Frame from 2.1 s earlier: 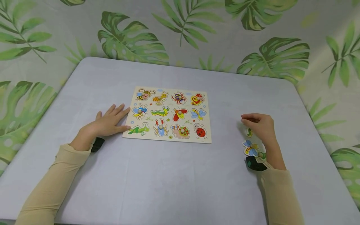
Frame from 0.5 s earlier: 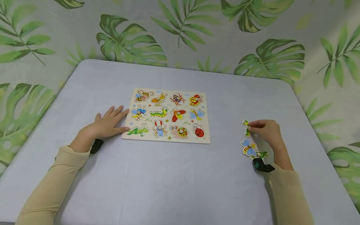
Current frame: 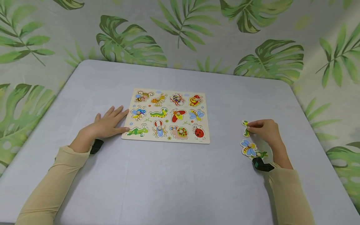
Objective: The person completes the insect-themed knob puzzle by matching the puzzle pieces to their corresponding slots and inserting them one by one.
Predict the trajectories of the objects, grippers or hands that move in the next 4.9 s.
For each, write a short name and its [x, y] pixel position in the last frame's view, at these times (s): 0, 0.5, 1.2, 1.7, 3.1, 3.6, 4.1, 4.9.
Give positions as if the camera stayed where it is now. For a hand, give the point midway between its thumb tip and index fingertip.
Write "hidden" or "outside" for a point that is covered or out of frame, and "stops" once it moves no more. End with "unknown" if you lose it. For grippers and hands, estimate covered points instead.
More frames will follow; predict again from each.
green caterpillar puzzle piece: [246, 128] [246, 128] [239, 124] [226, 122] [199, 119] [190, 118] [181, 118] [170, 117]
right hand: [249, 127] [249, 127] [243, 123] [230, 121] [205, 118] [196, 117] [188, 117] [176, 115]

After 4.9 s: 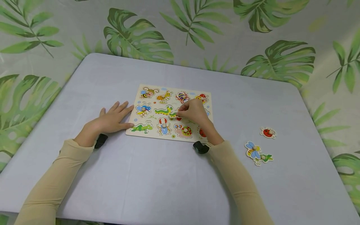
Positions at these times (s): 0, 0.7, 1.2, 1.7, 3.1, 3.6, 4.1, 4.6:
green caterpillar puzzle piece: [175, 115] [167, 114] [163, 113] [163, 112] [162, 112] [161, 112] [164, 110] [164, 110]
right hand: [181, 114] [172, 112] [169, 112] [167, 113] [166, 112] [167, 110] [173, 106] [183, 103]

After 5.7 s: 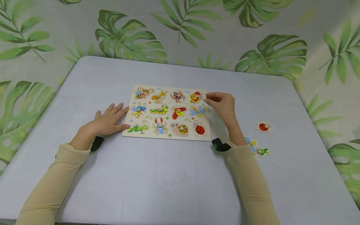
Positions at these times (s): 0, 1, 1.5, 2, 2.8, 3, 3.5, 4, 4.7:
right hand: [208, 98] [233, 100] [248, 102] [262, 108] [269, 120] [268, 122] stops

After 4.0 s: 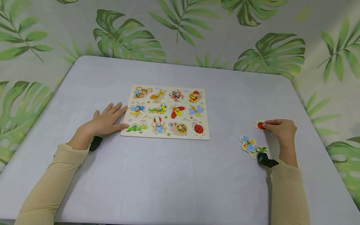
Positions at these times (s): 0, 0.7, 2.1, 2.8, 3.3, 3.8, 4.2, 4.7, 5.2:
red ladybug puzzle piece: [261, 126] [260, 125] [240, 120] [227, 121] [219, 122] [211, 124] [207, 125] [202, 127] [199, 128]
right hand: [265, 124] [266, 123] [243, 116] [230, 117] [222, 119] [214, 121] [210, 122] [204, 125] [201, 126]

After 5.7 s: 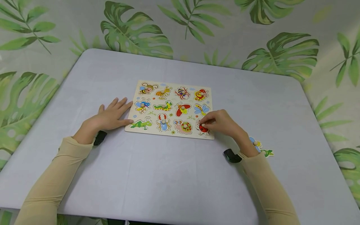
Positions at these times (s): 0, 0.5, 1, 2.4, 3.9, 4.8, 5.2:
right hand: [204, 125] [204, 125] [203, 126] [221, 123] [256, 134] [256, 142] [255, 143]

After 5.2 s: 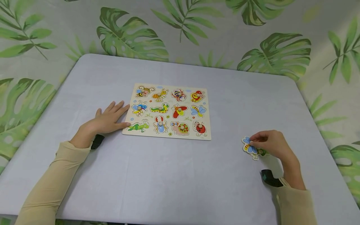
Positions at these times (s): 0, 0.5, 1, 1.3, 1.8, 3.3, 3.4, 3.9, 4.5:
blue-winged yellow insect puzzle piece: [250, 145] [250, 145] [246, 142] [244, 140] [240, 137] [220, 126] [220, 126] [214, 121] [204, 117]
right hand: [252, 142] [251, 141] [248, 139] [246, 137] [242, 134] [223, 123] [222, 122] [218, 119] [212, 116]

